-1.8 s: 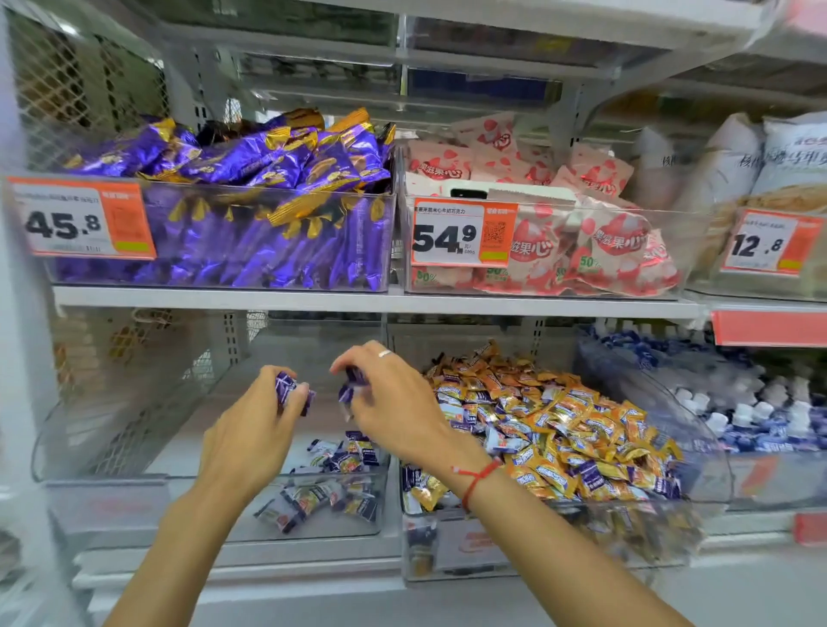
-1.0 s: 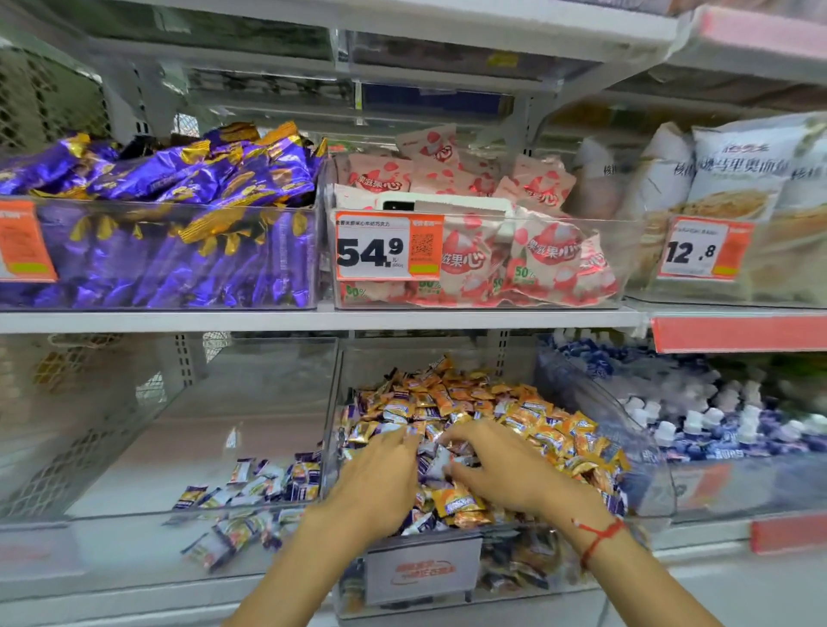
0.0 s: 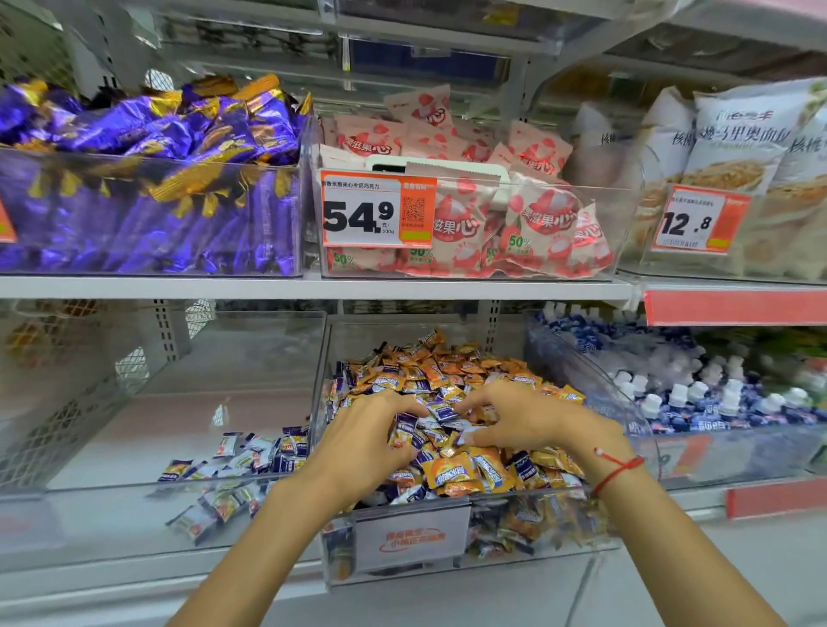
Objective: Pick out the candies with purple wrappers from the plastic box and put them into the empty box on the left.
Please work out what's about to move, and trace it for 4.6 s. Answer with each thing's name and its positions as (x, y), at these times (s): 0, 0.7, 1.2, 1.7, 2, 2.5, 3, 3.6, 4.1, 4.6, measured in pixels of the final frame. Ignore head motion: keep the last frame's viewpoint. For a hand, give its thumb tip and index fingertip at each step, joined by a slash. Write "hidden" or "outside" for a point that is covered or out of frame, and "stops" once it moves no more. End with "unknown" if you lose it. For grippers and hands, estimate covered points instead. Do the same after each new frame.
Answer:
purple wrapped candy: (404, 428) (385, 398) (321, 385) (301, 382) (303, 383) (235, 400) hidden hidden hidden hidden
bunch of purple wrapped candies: hidden (483, 394) (441, 398) (433, 387) (427, 380) (270, 383) hidden hidden hidden hidden
left hand: (418, 443)/(431, 399) (407, 411)/(415, 359) (339, 395)/(351, 356) (315, 384)/(332, 367) (314, 384)/(331, 373) (223, 385)/(227, 353) (319, 399)/(332, 370) (513, 465)/(526, 444) (518, 431)/(502, 429) (511, 442)/(495, 440)
right hand: (460, 433)/(448, 404) (478, 399)/(463, 370) (437, 399)/(421, 400) (392, 401)/(374, 386) (407, 383)/(403, 381) (248, 384)/(244, 365) (341, 432)/(346, 418) (566, 406)/(548, 403) (556, 438)/(566, 441) (591, 370)/(582, 358)

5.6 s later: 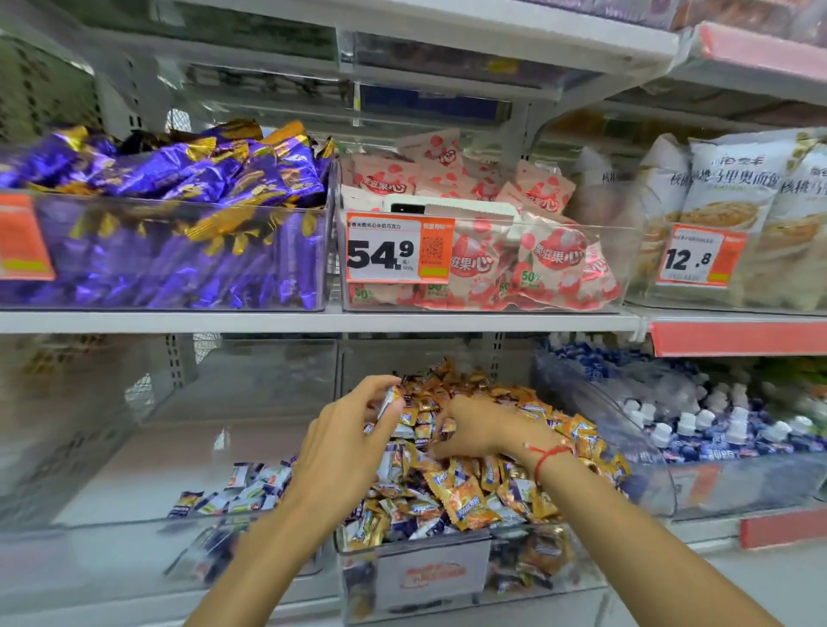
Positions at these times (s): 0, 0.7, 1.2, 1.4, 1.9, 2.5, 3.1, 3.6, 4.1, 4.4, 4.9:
bunch of purple wrapped candies: hidden hidden (395, 395) (292, 403) hidden hidden hidden hidden hidden hidden hidden
purple wrapped candy: (388, 402) (331, 406) (280, 413) (240, 410) hidden hidden hidden hidden hidden hidden hidden
left hand: (402, 395)/(406, 374) (342, 403)/(350, 391) (292, 410)/(302, 405) (254, 406)/(260, 398) (341, 451)/(339, 409) (342, 453)/(335, 410) (306, 432)/(322, 436) (344, 432)/(346, 401) (401, 461)/(417, 431) (430, 441)/(419, 420) (434, 432)/(422, 410)
right hand: (429, 460)/(446, 448) (369, 475)/(387, 443) (372, 400)/(366, 401) (272, 432)/(264, 397) (345, 491)/(337, 443) (356, 472)/(353, 459) (328, 373)/(314, 365) (418, 419)/(408, 419) (485, 451)/(459, 433) (492, 439)/(472, 423) (505, 411)/(475, 406)

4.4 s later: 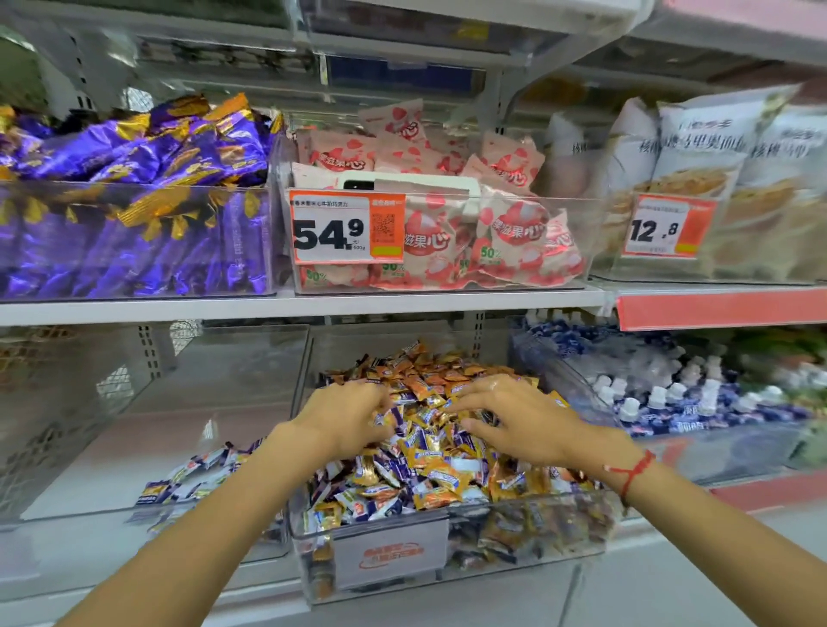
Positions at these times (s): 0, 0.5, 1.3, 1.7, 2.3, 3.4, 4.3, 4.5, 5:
purple wrapped candy: hidden hidden (378, 400) (316, 390) (320, 403) (205, 410) hidden hidden hidden
bunch of purple wrapped candies: hidden hidden (467, 420) (417, 424) (415, 430) (257, 388) hidden hidden hidden
purple wrapped candy: hidden hidden hidden hidden hidden hidden (398, 414) (365, 389) (295, 393)
left hand: (396, 423)/(387, 402) (399, 413)/(390, 393) (396, 403)/(379, 423) (327, 383)/(346, 399) (316, 385)/(342, 399) (218, 406)/(229, 384) (386, 418)/(389, 384) (384, 398)/(393, 397) (309, 403)/(285, 428)
right hand: (457, 418)/(439, 404) (473, 390)/(444, 386) (466, 412)/(437, 403) (389, 439)/(397, 419) (410, 439)/(400, 421) (238, 402)/(241, 382) (394, 422)/(394, 403) (380, 404)/(389, 373) (355, 475)/(371, 446)

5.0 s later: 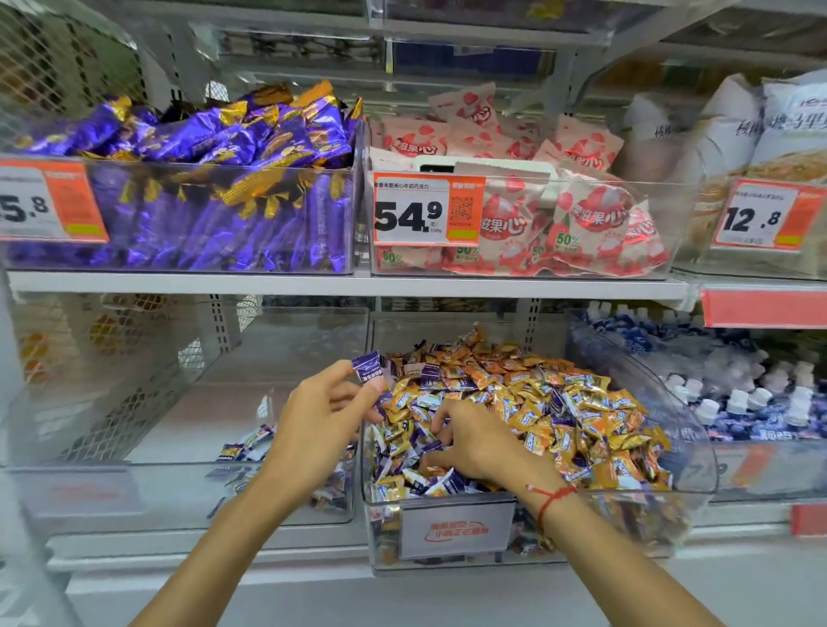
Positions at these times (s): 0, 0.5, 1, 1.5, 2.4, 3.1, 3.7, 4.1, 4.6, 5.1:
bunch of purple wrapped candies: hidden hidden (473, 382) (476, 362) hidden hidden hidden hidden hidden hidden
purple wrapped candy: hidden hidden hidden hidden hidden hidden (386, 372) (362, 368) (341, 390) hidden
left hand: (382, 379)/(360, 401) (377, 375)/(379, 381) (385, 380)/(377, 389) (387, 379)/(380, 392) (428, 406)/(452, 405) (433, 441)/(439, 418) (408, 372)/(402, 366) (380, 368)/(375, 358) (360, 390)/(356, 386) (296, 391)/(297, 369)
right hand: (416, 454)/(431, 428) (397, 469)/(392, 424) (463, 379)/(451, 370) (472, 372)/(468, 353) (487, 454)/(460, 422) (469, 438)/(461, 414) (464, 403)/(466, 397) (420, 441)/(412, 401) (464, 367)/(456, 370) (329, 383)/(321, 362)

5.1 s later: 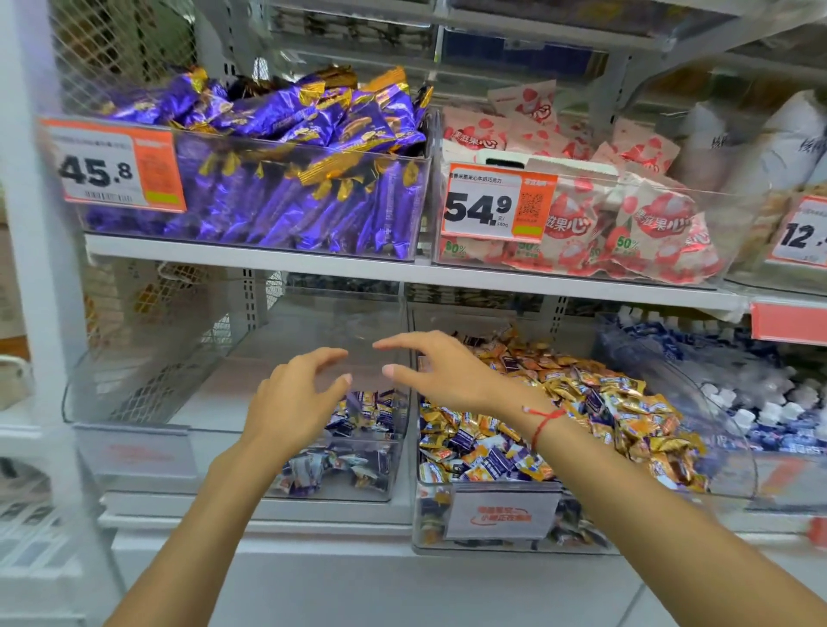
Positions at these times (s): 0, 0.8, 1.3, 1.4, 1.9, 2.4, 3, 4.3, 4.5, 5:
bunch of purple wrapped candies: hidden (528, 388) (522, 390) (521, 391) (515, 393) (490, 360) (411, 352) hidden hidden hidden
purple wrapped candy: hidden hidden (490, 394) (483, 387) (441, 376) (400, 355) (327, 345) hidden hidden hidden
purple wrapped candy: hidden hidden hidden hidden hidden hidden hidden (506, 457) (511, 452) (468, 373)
left hand: (348, 370)/(347, 350) (505, 427)/(512, 403) (512, 396)/(504, 386) (505, 388)/(495, 381) (458, 377)/(449, 373) (417, 353)/(408, 352) (338, 341)/(329, 337) (501, 474)/(498, 473) (522, 450)/(501, 456) (468, 367)/(461, 368)
right hand: (383, 366)/(372, 345) (528, 389)/(552, 416) (524, 445)/(492, 433) (516, 459)/(477, 439) (511, 404)/(505, 382) (489, 362)/(496, 344) (392, 347)/(373, 338) (522, 443)/(510, 424) (536, 434)/(516, 414) (513, 448)/(497, 419)

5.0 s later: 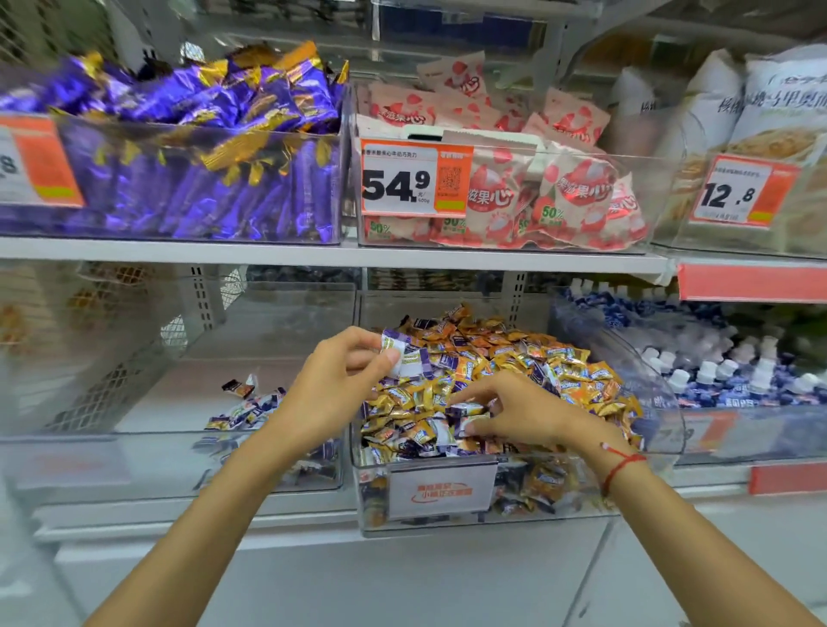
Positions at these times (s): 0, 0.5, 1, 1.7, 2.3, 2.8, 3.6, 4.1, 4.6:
bunch of purple wrapped candies: (468, 411) (409, 350) hidden hidden hidden hidden hidden hidden hidden
purple wrapped candy: (399, 354) (322, 320) hidden hidden hidden hidden hidden hidden hidden
purple wrapped candy: hidden hidden hidden hidden (522, 341) (421, 341) (273, 370) hidden hidden
bunch of purple wrapped candies: hidden hidden hidden hidden (546, 376) (496, 384) (318, 360) hidden hidden
left hand: (397, 348)/(392, 349) (333, 317)/(326, 314) (290, 300)/(297, 285) (487, 391)/(489, 369) (516, 350)/(510, 337) (424, 350)/(422, 335) (265, 346)/(260, 327) (463, 382)/(486, 366) (459, 373)/(468, 365)
right hand: (457, 425)/(442, 398) (401, 356)/(391, 332) (351, 355)/(340, 334) (511, 389)/(517, 367) (523, 349)/(517, 349) (498, 391)/(486, 367) (299, 365)/(295, 318) (538, 377)/(523, 367) (490, 384)/(510, 358)

